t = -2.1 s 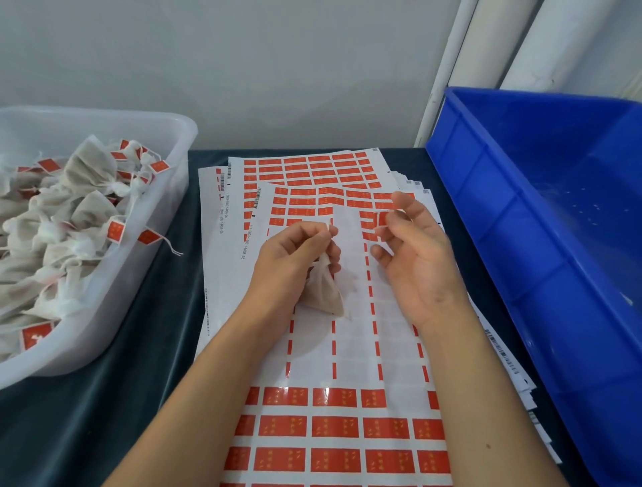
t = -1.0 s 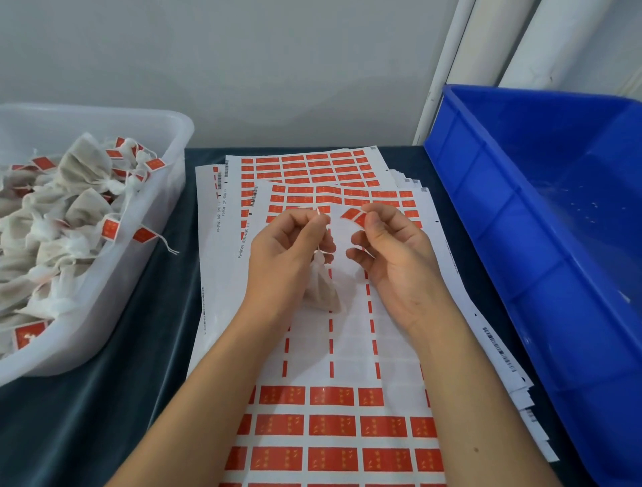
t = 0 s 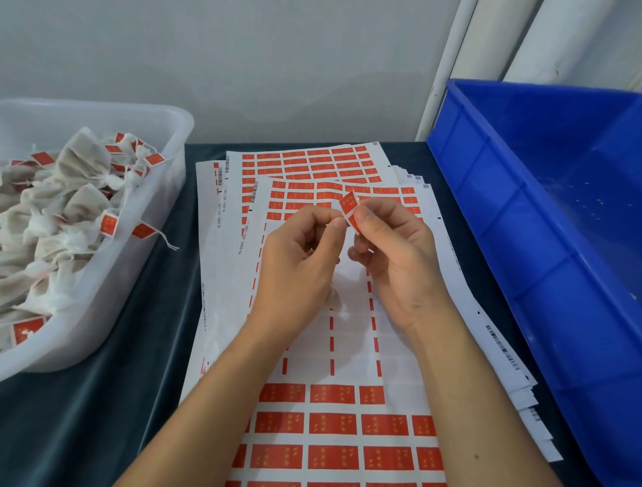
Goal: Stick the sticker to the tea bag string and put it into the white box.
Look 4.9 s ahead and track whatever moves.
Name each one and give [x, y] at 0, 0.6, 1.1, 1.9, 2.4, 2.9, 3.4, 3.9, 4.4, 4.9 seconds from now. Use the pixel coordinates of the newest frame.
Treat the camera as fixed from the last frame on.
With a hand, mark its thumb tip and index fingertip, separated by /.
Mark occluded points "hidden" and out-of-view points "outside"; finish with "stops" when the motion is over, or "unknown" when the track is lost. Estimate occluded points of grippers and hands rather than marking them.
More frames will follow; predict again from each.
red sticker label: [352, 210] [350, 210] [342, 210] [338, 224] [345, 227] [340, 229] [342, 219] [342, 227] stops
left hand: [339, 215]/[352, 218] [339, 214]/[354, 217] [340, 218]/[349, 227] [335, 219]/[339, 236] [341, 223]/[345, 240] [333, 226]/[334, 242] [341, 222]/[342, 229] [338, 217]/[340, 225] stops
right hand: [356, 214]/[348, 208] [355, 211]/[353, 204] [352, 212]/[354, 206] [364, 210]/[339, 222] [360, 210]/[340, 224] [374, 206]/[347, 214] [354, 217]/[345, 224] stops

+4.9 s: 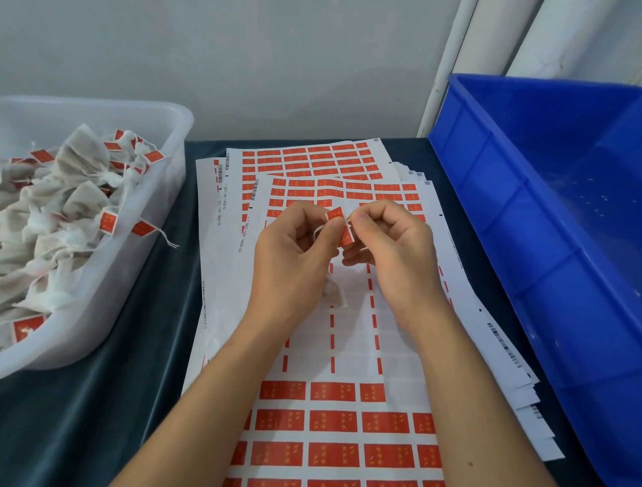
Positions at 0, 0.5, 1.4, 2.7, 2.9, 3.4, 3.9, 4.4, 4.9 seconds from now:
beige tea bag with string: [332, 291] [332, 291] hidden hidden hidden hidden [306, 301] stops
red sticker label: [341, 227] [336, 224] [356, 215] [348, 221] [348, 223] [348, 228] [350, 233] stops
left hand: [336, 218]/[337, 222] [333, 214]/[336, 223] [332, 226]/[335, 195] [344, 223]/[343, 208] [341, 224]/[340, 210] [343, 225]/[343, 222] [344, 224]/[349, 234] stops
right hand: [358, 213]/[348, 219] [349, 217]/[340, 223] [366, 208]/[356, 214] [360, 212]/[348, 218] [362, 209]/[350, 213] [360, 206]/[350, 205] [359, 210]/[349, 215] stops

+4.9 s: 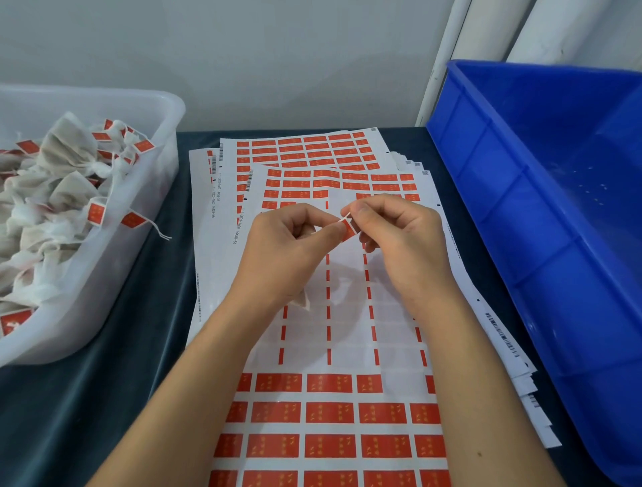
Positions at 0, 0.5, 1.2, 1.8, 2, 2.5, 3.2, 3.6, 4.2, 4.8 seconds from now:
beige tea bag with string: [301, 296] [300, 294] [303, 299] [305, 297] [305, 296] [308, 298] [308, 300] [308, 294] [306, 290] [269, 242]
red sticker label: [349, 226] [341, 224] [343, 230] [341, 228] [345, 231] [344, 232] [342, 232] [334, 230] [352, 214] [291, 233]
left hand: [340, 219]/[343, 227] [315, 218]/[328, 225] [331, 216]/[337, 227] [333, 216]/[340, 225] [336, 218]/[343, 228] [337, 222]/[342, 228] [333, 223]/[341, 229] [326, 218]/[334, 224] [333, 223]/[324, 209] [253, 201]/[250, 209]
right hand: [354, 201]/[343, 208] [347, 215]/[340, 197] [344, 216]/[337, 222] [345, 214]/[338, 220] [346, 216]/[339, 226] [346, 216]/[338, 226] [345, 215]/[337, 227] [339, 226]/[331, 235] [349, 213]/[343, 226] [291, 254]/[282, 241]

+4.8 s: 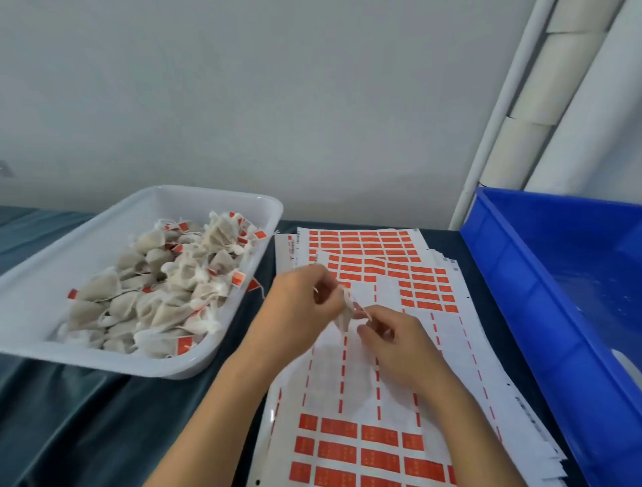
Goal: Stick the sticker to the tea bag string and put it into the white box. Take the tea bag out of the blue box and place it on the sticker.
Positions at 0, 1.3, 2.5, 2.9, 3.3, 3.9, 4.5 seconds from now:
white tea bag with drawstring: hidden hidden [582, 310] [583, 310] [580, 298] [596, 282] [388, 298]
left hand: [340, 283]/[339, 288] [370, 277]/[357, 251] [396, 325]/[383, 308] [395, 324]/[384, 308] [393, 323]/[383, 307] [390, 322]/[381, 307] [381, 293]/[381, 281]
right hand: [355, 323]/[350, 312] [337, 319]/[347, 303] [619, 387]/[577, 361] [604, 365]/[600, 366] [604, 293]/[600, 305] outside/[637, 272] [410, 282]/[402, 289]

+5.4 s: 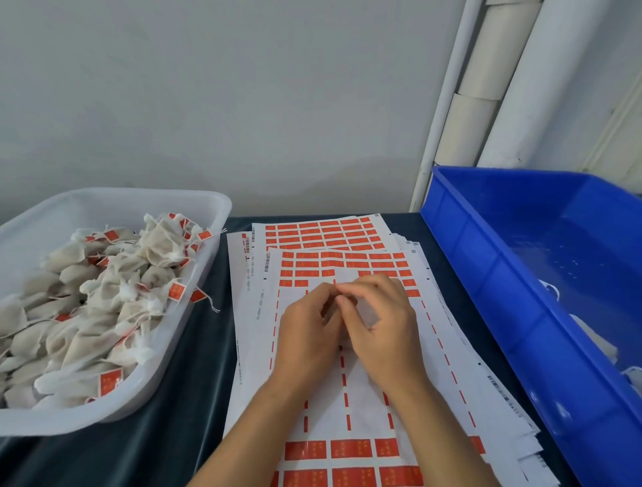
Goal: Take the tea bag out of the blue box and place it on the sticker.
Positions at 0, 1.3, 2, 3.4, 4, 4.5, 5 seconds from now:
white tea bag with drawstring: [336, 313] [365, 326] [359, 328] [339, 332] [331, 335] [332, 331] [333, 328]
left hand: [345, 298]/[353, 295] [355, 304]/[357, 308] [355, 303]/[357, 315] [337, 313]/[342, 327] [340, 310]/[342, 328] [366, 311]/[371, 343] [347, 292]/[358, 328]
right hand: [341, 299]/[339, 284] [391, 272]/[390, 254] [366, 282]/[366, 283] [398, 272]/[393, 267] [354, 302]/[353, 294] [409, 286]/[411, 291] [408, 276]/[407, 274]

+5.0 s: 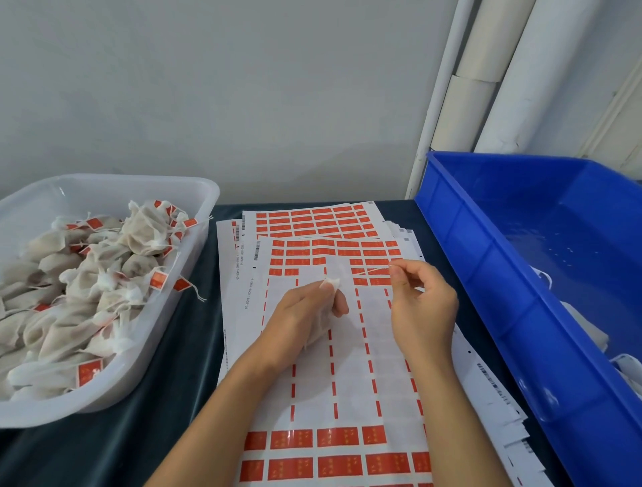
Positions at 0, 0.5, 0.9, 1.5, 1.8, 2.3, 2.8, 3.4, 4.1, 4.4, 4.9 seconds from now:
white tea bag with drawstring: [321, 316] [317, 315] [320, 319] [340, 315] [345, 317] [344, 317] [326, 290] [330, 303] [338, 306] [333, 299] [326, 295]
left hand: [334, 280]/[346, 316] [326, 283]/[334, 324] [334, 288]/[343, 323] [350, 293]/[355, 327] [351, 300]/[356, 320] [355, 298]/[369, 321] [326, 269]/[346, 271] [347, 299]/[347, 315] [346, 299]/[350, 307] [341, 288]/[343, 297] [335, 282]/[338, 286]
right hand: [398, 263]/[397, 261] [377, 265]/[370, 251] [348, 282]/[343, 286] [380, 274]/[374, 277] [377, 271]/[374, 275] [374, 274]/[371, 277] [341, 287]/[342, 287] [341, 290]/[339, 287] [350, 289]/[346, 289] [345, 293]/[341, 289] [342, 297]/[341, 294]

